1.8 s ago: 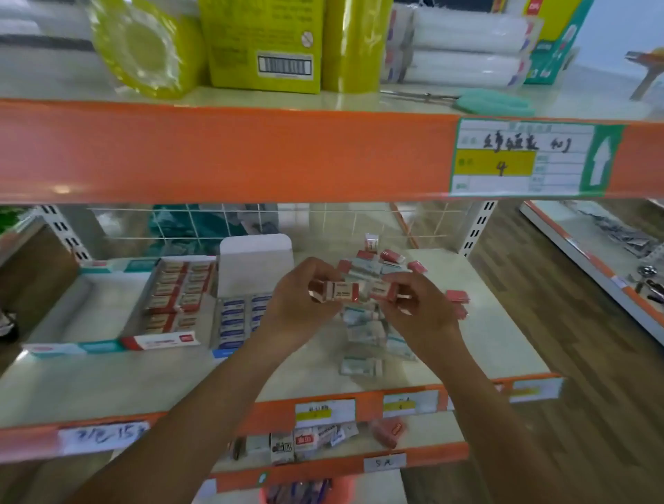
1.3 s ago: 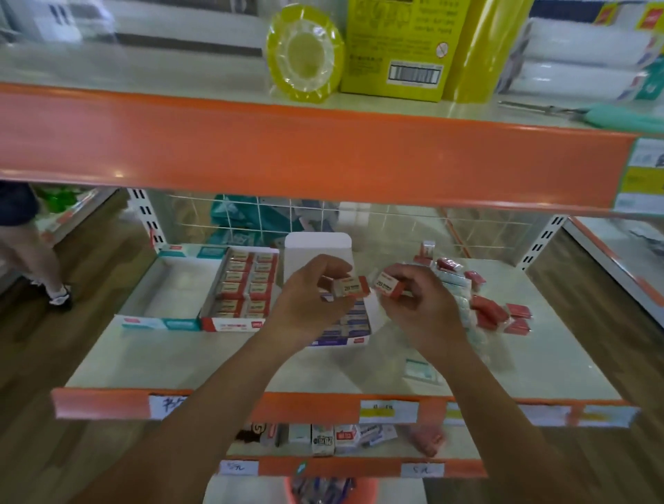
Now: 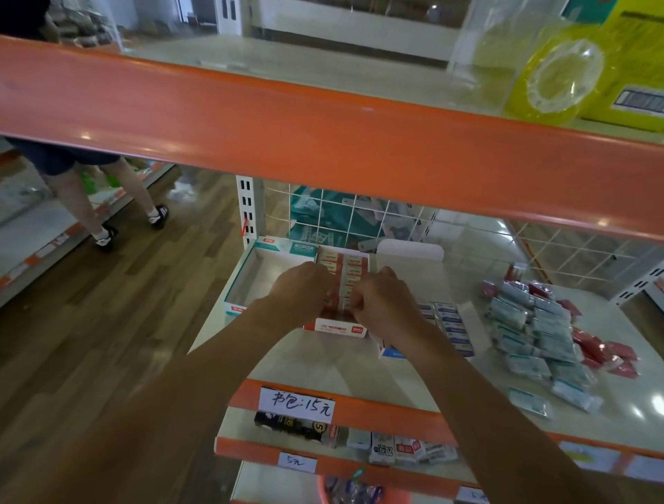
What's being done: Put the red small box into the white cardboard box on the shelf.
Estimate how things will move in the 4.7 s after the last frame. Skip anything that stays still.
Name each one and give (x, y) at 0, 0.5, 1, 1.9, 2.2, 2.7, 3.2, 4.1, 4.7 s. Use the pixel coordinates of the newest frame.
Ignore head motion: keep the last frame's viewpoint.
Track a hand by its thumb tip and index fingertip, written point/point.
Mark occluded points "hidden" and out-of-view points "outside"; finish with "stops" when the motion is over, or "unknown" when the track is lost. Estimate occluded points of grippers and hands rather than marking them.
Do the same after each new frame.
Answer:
small red box: hidden hidden hidden hidden (619, 335) (468, 301) (393, 290) (342, 288) (321, 291)
small red box: hidden hidden hidden (644, 363) (655, 351) (495, 299) (404, 290) (381, 288) (355, 309)
left hand: (333, 294)/(334, 282) (361, 288)/(360, 272) (516, 304)/(510, 304) (597, 334)/(596, 327) (601, 332)/(604, 320) (464, 307)/(462, 290) (384, 293)/(386, 286) (352, 292)/(344, 270) (334, 301)/(327, 281)
right hand: (347, 305)/(351, 297) (367, 291)/(368, 288) (544, 319)/(538, 303) (635, 374)/(642, 354) (649, 360)/(648, 342) (487, 312)/(481, 297) (398, 300)/(389, 279) (374, 295)/(386, 286) (351, 316)/(354, 301)

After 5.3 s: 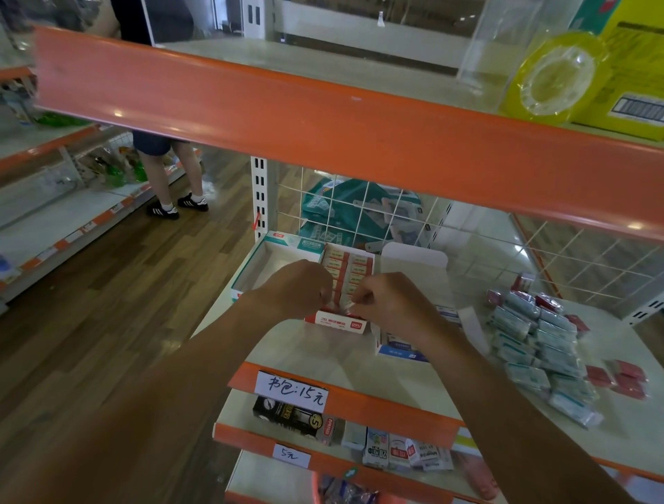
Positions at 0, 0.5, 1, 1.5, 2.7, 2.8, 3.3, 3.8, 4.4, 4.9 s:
small red box: hidden hidden hidden hidden (618, 383) (620, 373) (624, 364) (521, 305) (403, 278) (344, 261)
small red box: hidden hidden hidden hidden (626, 383) (625, 384) (648, 391) (556, 331) (424, 286) (376, 274)
left hand: (331, 298)/(333, 293) (325, 305)/(330, 297) (330, 315)/(344, 307) (371, 283)/(379, 274) (628, 366)/(623, 355) (624, 377)/(618, 363) (635, 370)/(632, 351) (537, 321)/(539, 303) (404, 291)/(398, 270) (349, 270)/(354, 260)
right hand: (348, 306)/(351, 298) (360, 310)/(347, 303) (359, 309)/(346, 311) (396, 287)/(388, 280) (641, 380)/(619, 367) (631, 388)/(619, 374) (642, 395)/(643, 393) (545, 332)/(542, 309) (419, 294)/(413, 283) (370, 275)/(378, 269)

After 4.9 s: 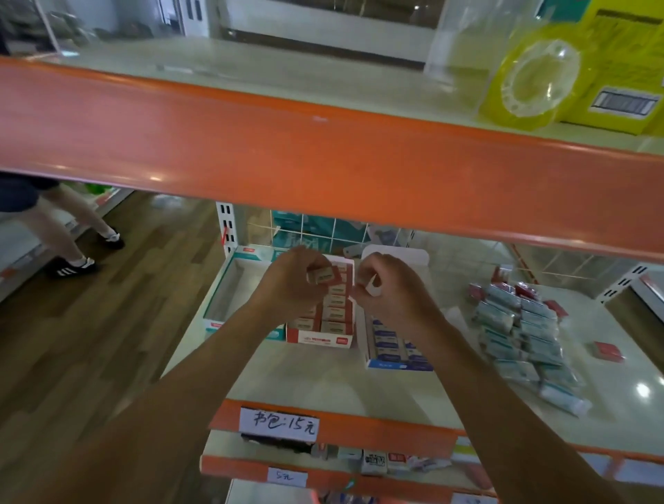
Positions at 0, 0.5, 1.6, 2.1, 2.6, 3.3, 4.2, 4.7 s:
small red box: (358, 285) (341, 273) (343, 261) hidden hidden hidden hidden hidden
small red box: (555, 309) (555, 309) (555, 309) (555, 309) hidden hidden (568, 314) (476, 279)
small red box: (608, 351) (608, 351) (608, 351) (608, 351) (608, 351) (606, 352) (607, 343) (516, 295)
left hand: (329, 283)/(333, 272) (309, 269)/(310, 266) (319, 254)/(315, 254) (392, 256)/(396, 251) (528, 289)/(529, 286) (571, 312)/(568, 308) (583, 317)/(572, 301) (486, 290)/(482, 268)
right hand: (351, 286)/(359, 279) (346, 279)/(353, 275) (338, 261)/(341, 265) (422, 275)/(421, 261) (549, 310)/(540, 292) (606, 347)/(591, 345) (597, 342)/(595, 329) (506, 301)/(504, 278)

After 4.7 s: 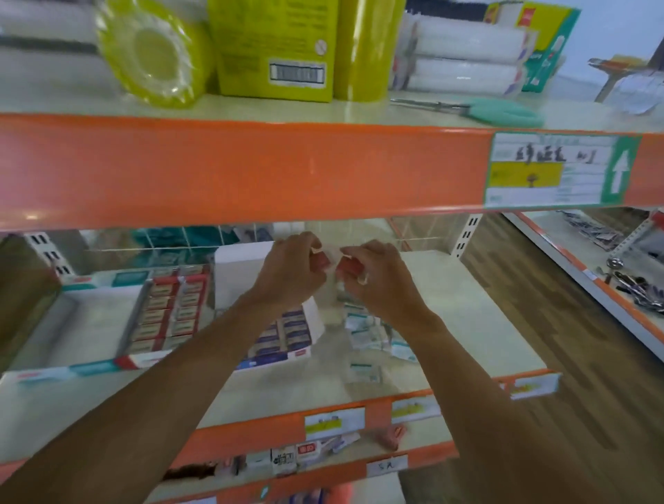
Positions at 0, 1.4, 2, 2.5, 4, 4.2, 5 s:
small red box: (321, 260) (147, 287) (153, 287) (163, 286) hidden hidden hidden
small red box: (349, 267) (179, 282) (185, 281) (189, 281) hidden hidden hidden
left hand: (323, 268)/(320, 248) (152, 295)/(135, 281) (146, 287)/(145, 280) (153, 284)/(155, 277) (334, 261)/(338, 263) (347, 257)/(358, 252) (370, 262)/(369, 259)
right hand: (343, 275)/(342, 253) (182, 289)/(191, 284) (184, 284)/(192, 283) (187, 285)/(196, 287) (403, 268)/(383, 259) (397, 271)/(380, 257) (392, 265)/(388, 263)

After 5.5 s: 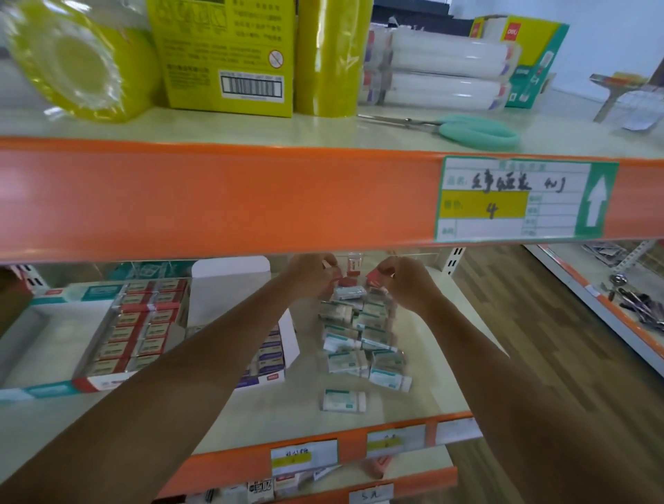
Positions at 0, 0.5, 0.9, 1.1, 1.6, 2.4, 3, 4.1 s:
small red box: (332, 275) (276, 285) (207, 299) (169, 305) (113, 315) (110, 320) (127, 313) (126, 314)
small red box: (377, 277) (316, 280) (247, 309) (217, 314) (167, 320) (156, 315) (159, 308) (160, 311)
left hand: (337, 268)/(336, 266) (276, 272)/(287, 258) (219, 314)/(214, 283) (174, 319)/(170, 283) (112, 311)/(122, 308) (105, 328)/(97, 314) (119, 315)/(129, 301) (231, 304)/(243, 294)
right hand: (376, 274)/(375, 274) (314, 276)/(302, 272) (240, 299)/(253, 295) (210, 302)/(219, 300) (151, 331)/(158, 307) (148, 325)/(154, 299) (150, 309)/(159, 302) (262, 310)/(259, 301)

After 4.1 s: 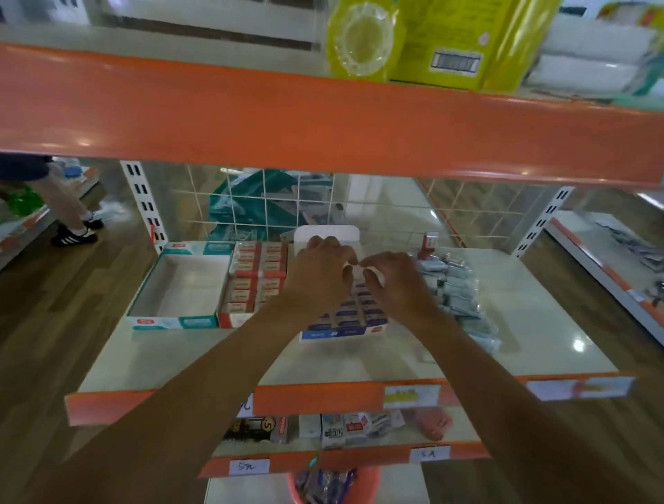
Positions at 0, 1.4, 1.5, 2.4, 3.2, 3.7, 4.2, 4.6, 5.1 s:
small red box: hidden hidden hidden (416, 254) (320, 258) (263, 262) (237, 268) (235, 273) (236, 274)
small red box: hidden (454, 261) (459, 260) (457, 259) (342, 260) (290, 251) (269, 261) stops
left hand: (349, 261)/(355, 255) (434, 256)/(428, 267) (432, 257)/(428, 270) (421, 251)/(419, 238) (326, 257)/(328, 245) (264, 263)/(269, 248) (247, 276)/(243, 249) (238, 273)/(242, 254) (244, 278)/(247, 249)
right hand: (366, 271)/(361, 264) (458, 256)/(451, 270) (462, 256)/(457, 273) (457, 268)/(453, 256) (333, 263)/(337, 247) (286, 253)/(288, 243) (267, 264)/(278, 258) (273, 281)/(281, 276) (282, 256)/(277, 252)

